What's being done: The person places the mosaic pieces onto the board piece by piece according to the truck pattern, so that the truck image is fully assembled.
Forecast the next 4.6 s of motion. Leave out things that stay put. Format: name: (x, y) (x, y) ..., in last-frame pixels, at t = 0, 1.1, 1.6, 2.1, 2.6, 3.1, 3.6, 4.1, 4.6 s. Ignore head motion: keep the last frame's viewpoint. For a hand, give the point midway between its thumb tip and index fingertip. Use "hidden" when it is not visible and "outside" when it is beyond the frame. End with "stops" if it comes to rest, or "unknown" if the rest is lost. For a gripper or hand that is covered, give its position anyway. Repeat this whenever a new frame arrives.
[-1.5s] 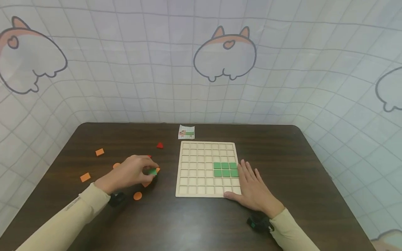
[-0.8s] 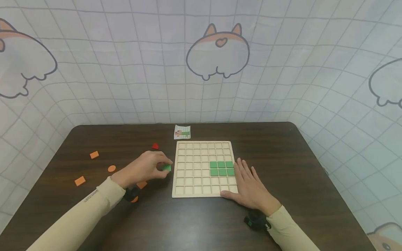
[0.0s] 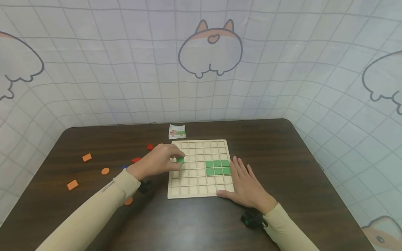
green square tile: (180, 160) (198, 159) (201, 162) stops
left hand: (183, 159) (201, 158) (203, 161) (204, 163) (204, 162) (203, 162) (194, 161) (179, 163) (161, 168)

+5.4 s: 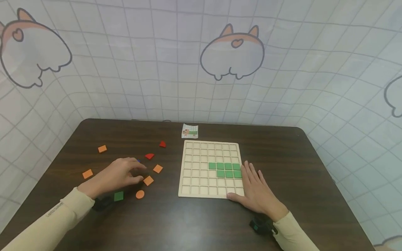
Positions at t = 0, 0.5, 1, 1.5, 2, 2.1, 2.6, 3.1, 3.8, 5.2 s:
green square tile: (119, 197) (119, 197) (119, 196) (119, 195) (122, 191) (124, 191) (134, 185) (148, 179) (170, 173) (204, 171)
left hand: (146, 173) (133, 184) (127, 194) (126, 193) (129, 190) (131, 189) (140, 184) (152, 179) (173, 172) (206, 170)

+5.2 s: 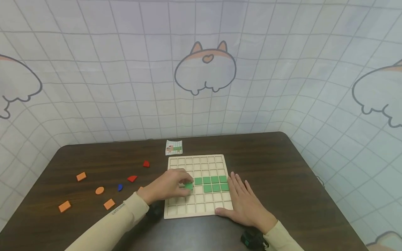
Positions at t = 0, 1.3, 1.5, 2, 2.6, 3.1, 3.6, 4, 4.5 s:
green square tile: (189, 186) (199, 188) stops
left hand: (191, 184) (200, 187) (201, 186) (201, 186) (194, 183) (180, 181) (166, 181) (158, 179) (148, 181)

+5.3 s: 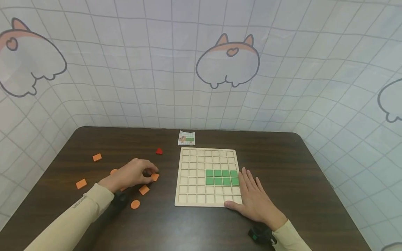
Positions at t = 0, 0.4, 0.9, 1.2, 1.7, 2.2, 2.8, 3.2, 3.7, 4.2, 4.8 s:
orange square tile: (155, 177) (155, 176) (156, 174) (161, 172) (172, 171) (186, 173) (198, 178) (202, 180) stops
left hand: (157, 174) (158, 174) (160, 172) (164, 170) (175, 171) (188, 173) (200, 176) (203, 178) (203, 179) (203, 179) (191, 174)

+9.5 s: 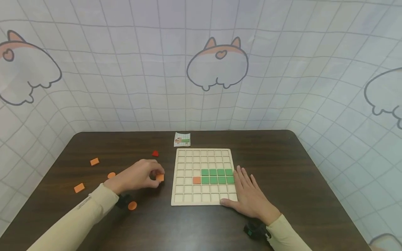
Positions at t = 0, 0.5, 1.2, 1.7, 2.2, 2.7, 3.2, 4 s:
orange square tile: (160, 178) (170, 172) (183, 171) (191, 171) (196, 172) stops
left hand: (162, 177) (172, 172) (185, 170) (194, 171) (197, 171) (199, 170) (199, 171) (196, 170)

